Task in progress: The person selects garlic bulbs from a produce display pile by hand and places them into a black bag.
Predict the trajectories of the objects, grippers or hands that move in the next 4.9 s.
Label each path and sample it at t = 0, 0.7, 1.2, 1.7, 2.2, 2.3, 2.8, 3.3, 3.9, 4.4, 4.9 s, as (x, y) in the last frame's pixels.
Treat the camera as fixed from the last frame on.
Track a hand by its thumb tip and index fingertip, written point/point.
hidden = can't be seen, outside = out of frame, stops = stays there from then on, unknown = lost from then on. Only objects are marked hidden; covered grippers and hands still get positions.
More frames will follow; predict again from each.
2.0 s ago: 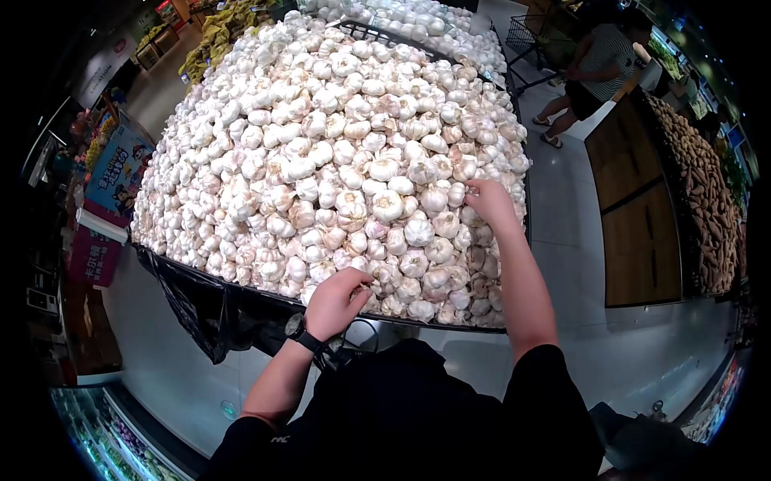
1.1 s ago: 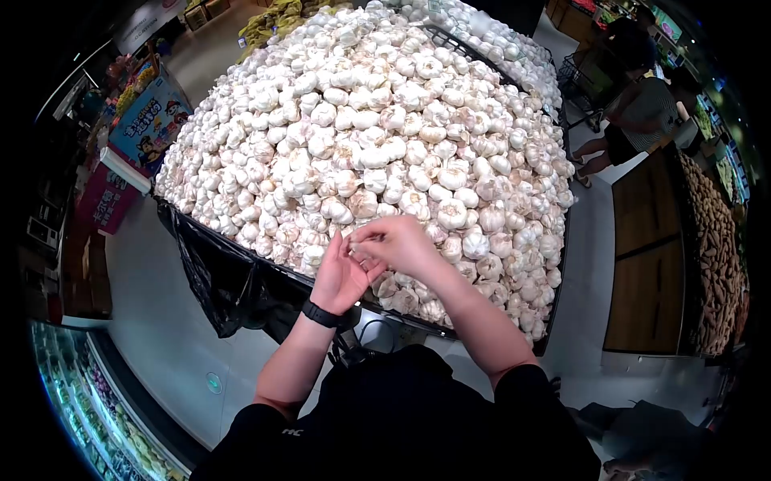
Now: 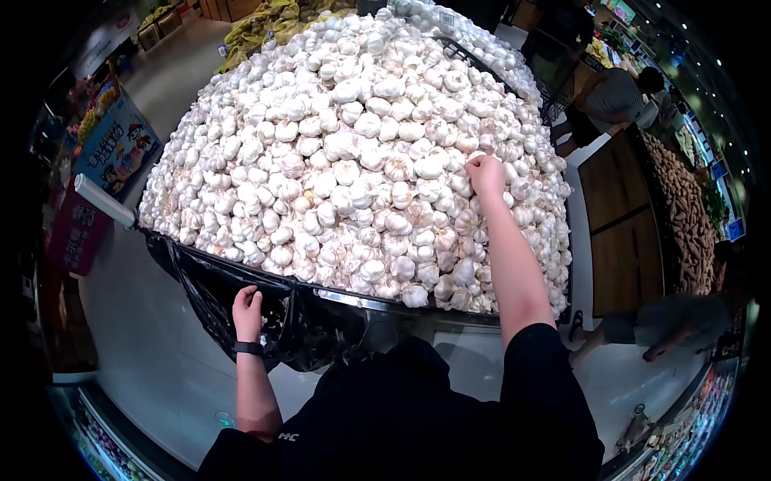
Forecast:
black plastic bag: (259, 310) (272, 304) (265, 310) (266, 311) (269, 311) (267, 310) (270, 310) (269, 310) (275, 310) (263, 313) (231, 313)
garlic skin scrap: hidden (446, 173) (320, 261) hidden hidden hidden hidden hidden hidden hidden hidden
garlic skin scraps: hidden hidden hidden hidden hidden hidden (464, 153) (441, 153) (432, 150) (417, 150) (240, 290)
left hand: (257, 293)/(255, 288) (302, 288)/(300, 280) (309, 255)/(328, 249) (239, 319)/(232, 313) (268, 318)/(262, 314) (269, 319)/(263, 314) (271, 325)/(266, 321) (274, 326)/(269, 322) (284, 316)/(280, 312) (279, 326)/(275, 321) (263, 342)/(259, 336)
right hand: (466, 169)/(469, 167) (452, 180)/(450, 174) (336, 272)/(333, 268) (452, 162)/(453, 152) (453, 169)/(454, 149) (445, 169)/(447, 148) (462, 168)/(465, 164) (441, 159)/(441, 153) (435, 154)/(431, 149) (413, 151)/(412, 147) (250, 286)/(248, 285)

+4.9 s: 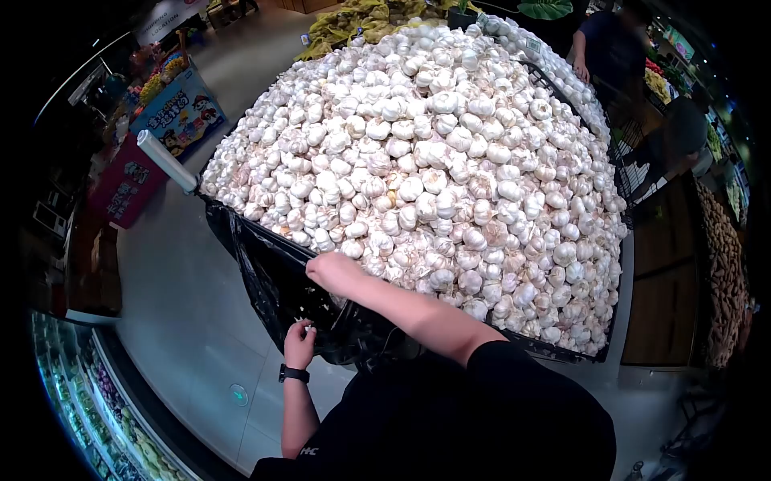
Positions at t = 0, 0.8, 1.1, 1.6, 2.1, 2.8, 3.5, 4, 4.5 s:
black plastic bag: (289, 295) (312, 281) (309, 283) (313, 286) (309, 287) (295, 293) (316, 286) (315, 292) (304, 290)
white garlic bulb: hidden (519, 166) (485, 180) (495, 185) (495, 185) hidden hidden hidden hidden
garlic skin scrap: hidden hidden hidden hidden (489, 196) (312, 301) hidden hidden hidden
left hand: (314, 329)/(310, 322) (340, 287)/(337, 277) (353, 292)/(350, 282) (364, 295)/(362, 285) (366, 295)/(364, 285) (348, 342)/(340, 332) (366, 311)/(361, 301) (361, 323)/(357, 313) unknown
right hand: (319, 273)/(316, 271) (520, 178)/(526, 165) (482, 194)/(481, 186) (496, 212)/(493, 202) (492, 194)/(489, 192) (319, 301)/(318, 298) (507, 204)/(510, 198) (496, 173)/(493, 176) (485, 178)/(482, 176)

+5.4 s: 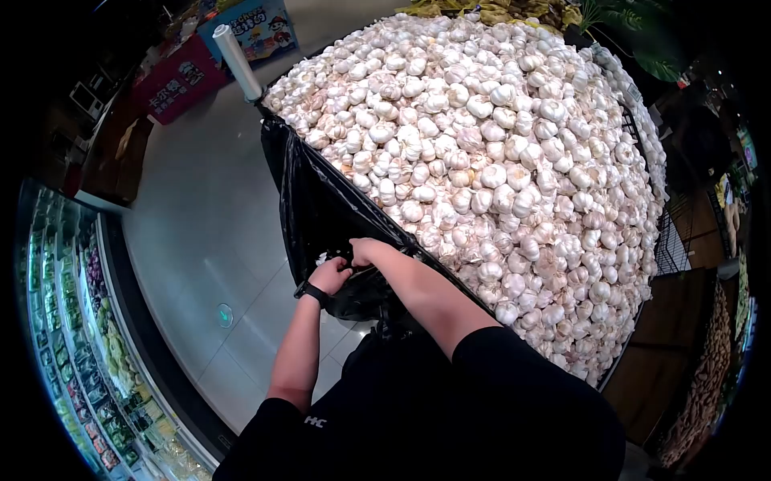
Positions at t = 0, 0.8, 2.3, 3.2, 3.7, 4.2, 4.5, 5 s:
black plastic bag: (331, 228) (354, 224) (354, 234) (350, 235) (349, 238) (351, 238) (356, 236) (320, 219)
garlic skin strip: hidden (585, 202) (399, 221) hidden hidden hidden hidden hidden
garlic skin scrap: hidden hidden hidden hidden hidden hidden (572, 168) (350, 235)
left hand: (351, 272)/(346, 265) (396, 246)/(394, 234) (394, 290)/(390, 275) (397, 286)/(394, 271) (398, 290)/(395, 273) (389, 297)/(383, 279) (391, 286)/(387, 268) (347, 273)/(352, 267)
right hand: (350, 258)/(350, 244) (592, 205)/(591, 190) (411, 220)/(406, 215) (563, 189)/(555, 178) (560, 187)/(556, 186) (558, 186)/(556, 185) (567, 163)/(564, 161) (350, 247)/(348, 244)

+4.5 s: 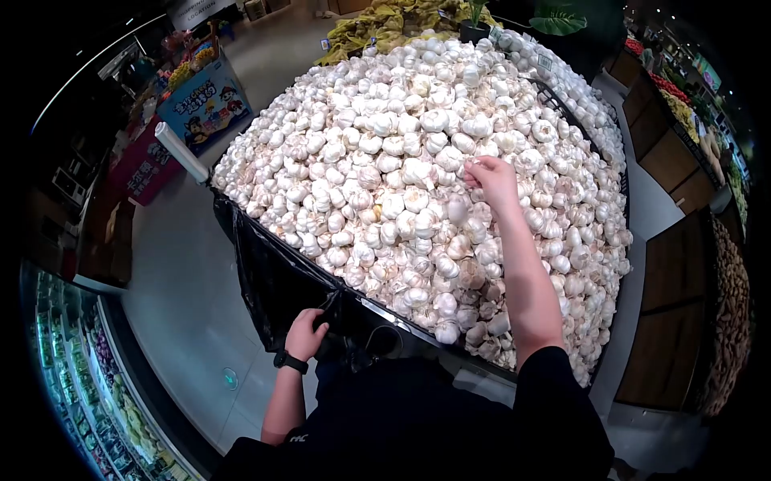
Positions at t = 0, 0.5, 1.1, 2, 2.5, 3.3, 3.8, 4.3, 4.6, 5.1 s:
black plastic bag: (287, 289) (261, 279) (260, 267) (272, 256) (271, 255) (266, 259) (250, 256) (250, 252) (272, 263) (273, 269)
garlic skin scrap: (467, 171) (299, 287) hidden hidden hidden hidden hidden hidden hidden hidden
papery garlic peel: hidden hidden hidden hidden (449, 67) (476, 68) (260, 217) (295, 281) hidden hidden
left hand: (327, 327)/(321, 311) (290, 322)/(294, 315) (254, 295)/(256, 290) (287, 275)/(290, 269) (283, 280)/(286, 273) (273, 283)/(275, 275) (251, 285)/(255, 279) (270, 287)/(278, 276) (276, 309)/(279, 310) (278, 308)/(278, 305)
right hand: (459, 168)/(457, 167) (300, 298)/(300, 295) (461, 76)/(470, 76) (447, 83)/(457, 81) (449, 75)/(452, 72) (469, 64)/(472, 69) (256, 223)/(259, 224) (291, 290)/(300, 280) (306, 134)/(316, 126) (419, 68)/(416, 67)

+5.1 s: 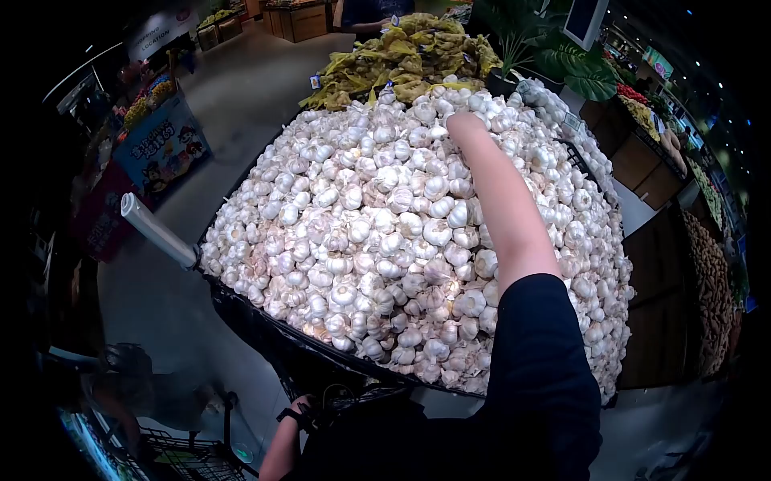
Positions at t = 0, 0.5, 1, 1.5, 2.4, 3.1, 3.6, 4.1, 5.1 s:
bunch of garlic peels: hidden hidden hidden (559, 125) (558, 148) (282, 357) (333, 402) hidden hidden
left hand: (321, 403)/(316, 398) (325, 379)/(325, 375) (327, 382)/(326, 376) (329, 385)/(329, 379) (327, 383)/(325, 377) (292, 403)/(302, 401) (267, 410)/(272, 412) (220, 269)/(229, 264) (231, 267)/(230, 254)
right hand: (461, 130)/(454, 126) (520, 143)/(521, 140) (495, 130)/(493, 130) (553, 126)/(555, 125) (552, 143)/(555, 140) (287, 359)/(289, 355) (332, 407)/(340, 403) (321, 419)/(330, 415) (302, 415)/(304, 416)

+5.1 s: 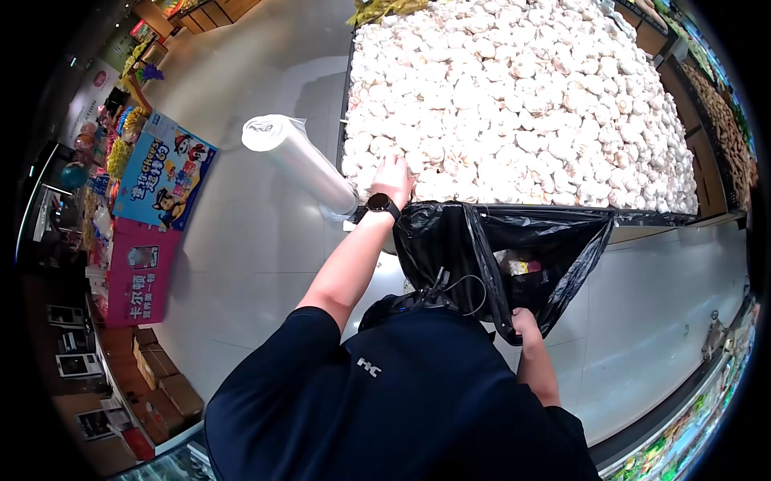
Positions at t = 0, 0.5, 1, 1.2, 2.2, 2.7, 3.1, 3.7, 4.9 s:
black plastic bag: (500, 262) (497, 263) (520, 265) (521, 266) (507, 246) (507, 246) (507, 246) (502, 257) (513, 257)
white garlic peel pieces: hidden (387, 159) (535, 252) (539, 273) hidden hidden hidden hidden hidden
garlic skin scrap: hidden hidden hidden hidden hidden (432, 175) (470, 188) hidden hidden
left hand: (410, 181)/(403, 167) (397, 164)/(394, 160) (529, 247)/(535, 240) (521, 259)/(534, 251) (421, 178)/(412, 166) (415, 168)/(414, 146) (421, 154)/(423, 148) (420, 114)/(420, 116) (491, 123)/(494, 117)
right hand: (510, 315)/(510, 316) (515, 320)/(516, 320) (515, 321)/(518, 320) (520, 322)/(523, 316) (443, 185)/(440, 171) (434, 185)/(432, 181) (470, 190)/(471, 190) (520, 287)/(526, 278) (519, 302)/(524, 293)

